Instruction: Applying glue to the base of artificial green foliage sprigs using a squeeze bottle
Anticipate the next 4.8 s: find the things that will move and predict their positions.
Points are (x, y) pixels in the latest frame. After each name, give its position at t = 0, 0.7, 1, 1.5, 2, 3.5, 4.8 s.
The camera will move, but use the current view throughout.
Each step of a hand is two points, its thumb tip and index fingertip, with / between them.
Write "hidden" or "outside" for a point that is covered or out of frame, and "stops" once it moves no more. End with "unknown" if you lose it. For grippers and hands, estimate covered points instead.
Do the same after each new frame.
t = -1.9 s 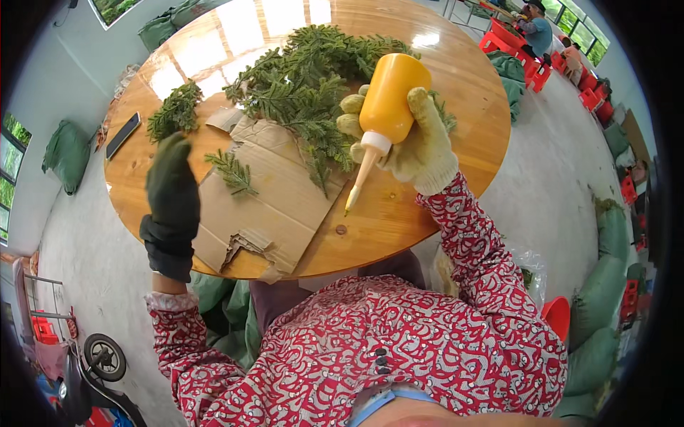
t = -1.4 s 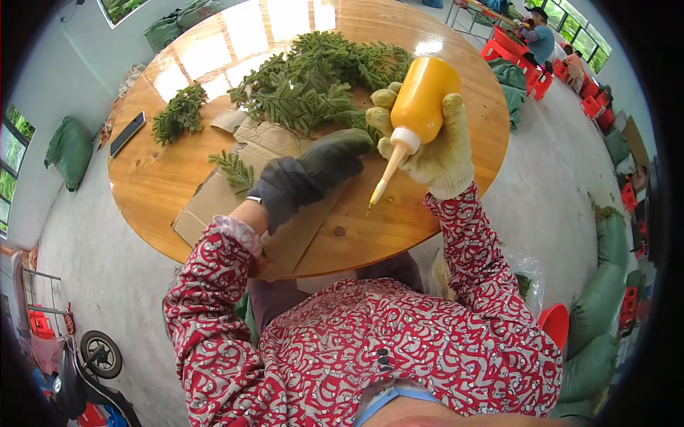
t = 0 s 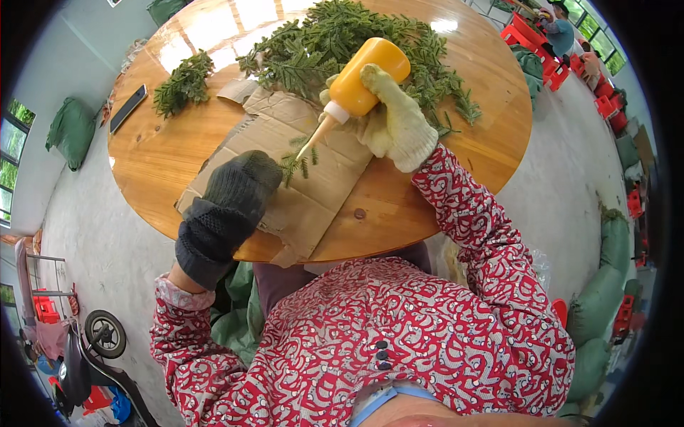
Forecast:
yellow squeeze glue bottle: (364, 81) (385, 88) (404, 70) (371, 82) (385, 87) (375, 84) (367, 77)
green fir sprig: (297, 159) (320, 160) (323, 165) (325, 173) (326, 179) (329, 166) (331, 170)
left hand: (262, 186)/(269, 171) (302, 217)/(307, 207) (303, 218)/(307, 207) (309, 222)/(314, 203) (306, 236)/(318, 205) (342, 247)/(348, 217) (344, 250)/(352, 221)
right hand: (372, 69)/(347, 71) (393, 74)/(366, 79) (410, 62)/(379, 56) (365, 86)/(349, 73) (381, 85)/(367, 68) (376, 87)/(350, 59) (365, 83)/(354, 55)

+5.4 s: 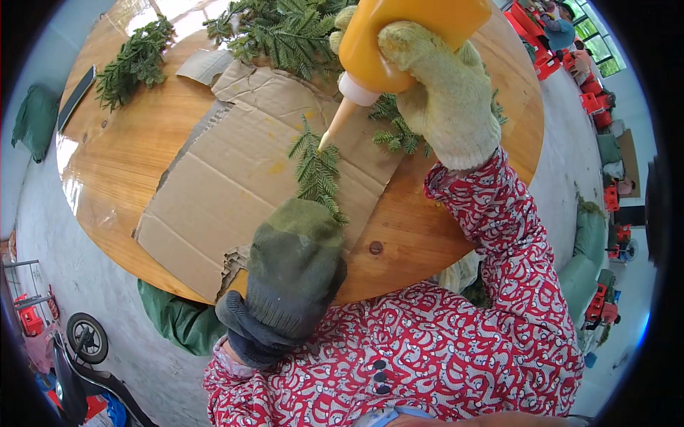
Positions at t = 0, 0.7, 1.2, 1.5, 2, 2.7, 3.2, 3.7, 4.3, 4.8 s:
yellow squeeze glue bottle: (401, 38) (406, 31) (409, 23) (409, 21) (428, 12) (417, 13) (419, 13) (431, 17) (429, 6) outside
green fir sprig: (317, 171) (319, 171) (321, 172) (322, 173) (301, 166) (259, 167) (230, 169) (118, 156) stops
right hand: (391, 34)/(375, 7) (395, 29)/(380, 3) (396, 27)/(391, 0) (404, 16)/outside outside outside (435, 2)/outside (453, 10)/(416, 2) outside outside

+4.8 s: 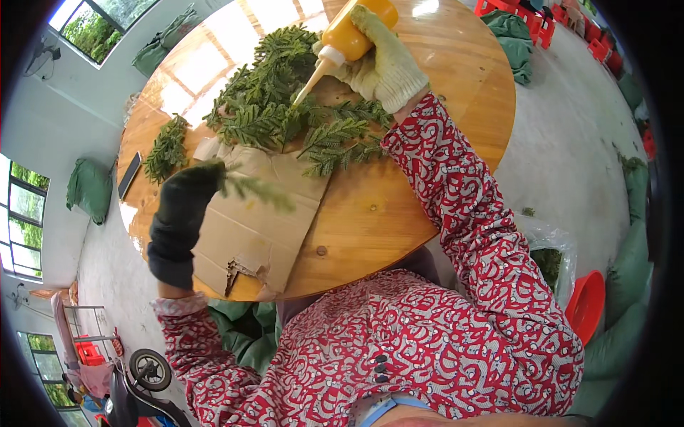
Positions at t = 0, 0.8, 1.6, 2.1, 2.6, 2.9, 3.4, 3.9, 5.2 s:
yellow squeeze glue bottle: (354, 30) (358, 41) (354, 40) (357, 37) (347, 41) (322, 69) (323, 90) (328, 93) (322, 112)
green fir sprig: (256, 189) (262, 182) (242, 179) (259, 181) (279, 185) (295, 191) (303, 201) (311, 201) (314, 203)
left hand: (217, 177)/(227, 161) (216, 152)/(219, 138) (200, 166)/(197, 150) (261, 190)/(266, 178) (267, 245)/(275, 221) (282, 249)/(296, 228) (292, 256)/(303, 233) (313, 263)/(309, 247) (325, 263)/(326, 239)
right hand: (369, 18)/(351, 20) (368, 17)/(344, 26) (361, 17)/(341, 27) (362, 21)/(344, 29) (355, 17)/(333, 26) (320, 56)/(306, 60) (315, 83)/(309, 89) (319, 83)/(312, 87) (309, 121)/(301, 106)

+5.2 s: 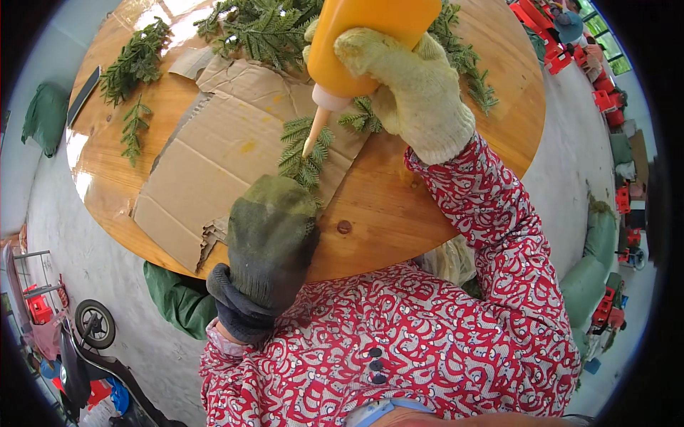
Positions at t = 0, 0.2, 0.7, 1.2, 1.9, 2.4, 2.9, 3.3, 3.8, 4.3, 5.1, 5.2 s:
yellow squeeze glue bottle: (363, 41) (370, 34) (379, 29) (388, 20) (394, 20) (391, 18) (397, 0) outside outside outside (343, 41) (342, 41)
green fir sprig: (305, 155) (305, 155) (306, 156) (306, 157) (306, 159) (302, 158) (277, 144) (139, 149) (146, 151) stops
green fir sprig: hidden hidden hidden hidden hidden hidden (353, 120) (353, 120) (349, 121) (295, 135) (294, 176) (294, 177)
right hand: (345, 45)/(332, 25) (356, 33)/(345, 13) (368, 19)/(357, 5) (379, 13)/outside (386, 16)/outside (387, 6)/outside outside outside outside outside (335, 34)/(322, 32) (336, 34)/(322, 33)

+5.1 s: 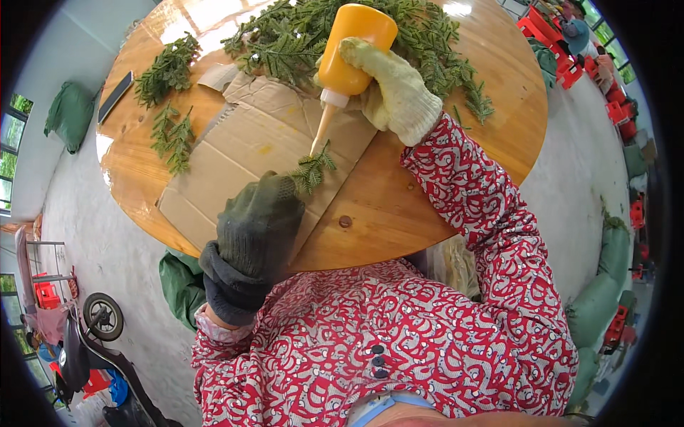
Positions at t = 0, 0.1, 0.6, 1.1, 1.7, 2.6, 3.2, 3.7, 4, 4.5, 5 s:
yellow squeeze glue bottle: (354, 52) (353, 52) (358, 50) (354, 56) (356, 62) (358, 63) (349, 77) (357, 68) (364, 65) (363, 54) (391, 31)
green fir sprig: (312, 170) (312, 170) (318, 167) (316, 168) (316, 167) (316, 167) (317, 170) (318, 169) (320, 168) (316, 165) (250, 164)
left hand: (289, 206)/(287, 191) (287, 211)/(286, 193) (290, 205)/(296, 184) (290, 208)/(295, 195) (290, 208)/(295, 194) (289, 211)/(293, 193) (289, 214)/(296, 193) (287, 217)/(296, 195) (288, 218)/(296, 196) (289, 214)/(294, 197) (210, 210)/(216, 189)
right hand: (345, 46)/(336, 45) (347, 46)/(336, 46) (354, 41)/(336, 41) (345, 51)/(335, 35) (347, 48)/(341, 26) (359, 30)/(351, 19) (342, 36)/(334, 32) (352, 32)/(344, 26) (368, 29)/(355, 22) (369, 24)/(359, 22) (404, 14)/(369, 22)

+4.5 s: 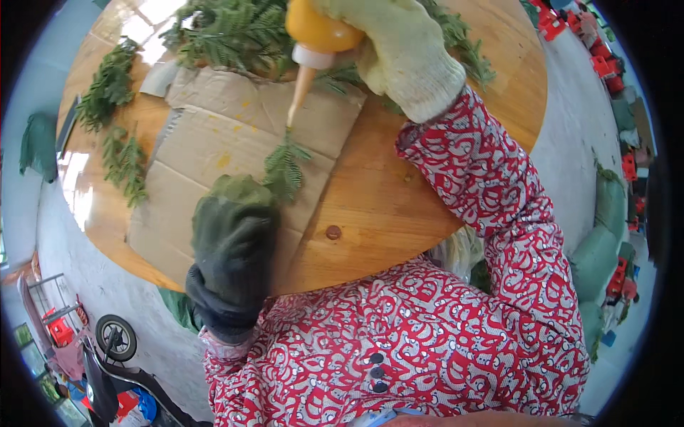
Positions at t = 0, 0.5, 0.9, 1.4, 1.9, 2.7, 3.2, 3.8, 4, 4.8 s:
yellow squeeze glue bottle: (326, 19) outside outside outside outside outside outside outside outside outside
green fir sprig: (285, 168) (207, 184) (133, 92) stops
green fir sprig: (340, 78) (340, 78) (340, 78) (374, 68) (368, 98) (227, 164) (228, 176) (231, 173) (213, 142) (257, 132)
left hand: (266, 224)/(267, 206) (180, 238)/(180, 212) (89, 134)/(85, 117) (340, 75)/(359, 51) (350, 73)/(350, 72) (192, 153)/(189, 148) (201, 170)/(208, 156) (202, 173)/(205, 162) (193, 175)/(190, 179) (264, 188)/(264, 160)

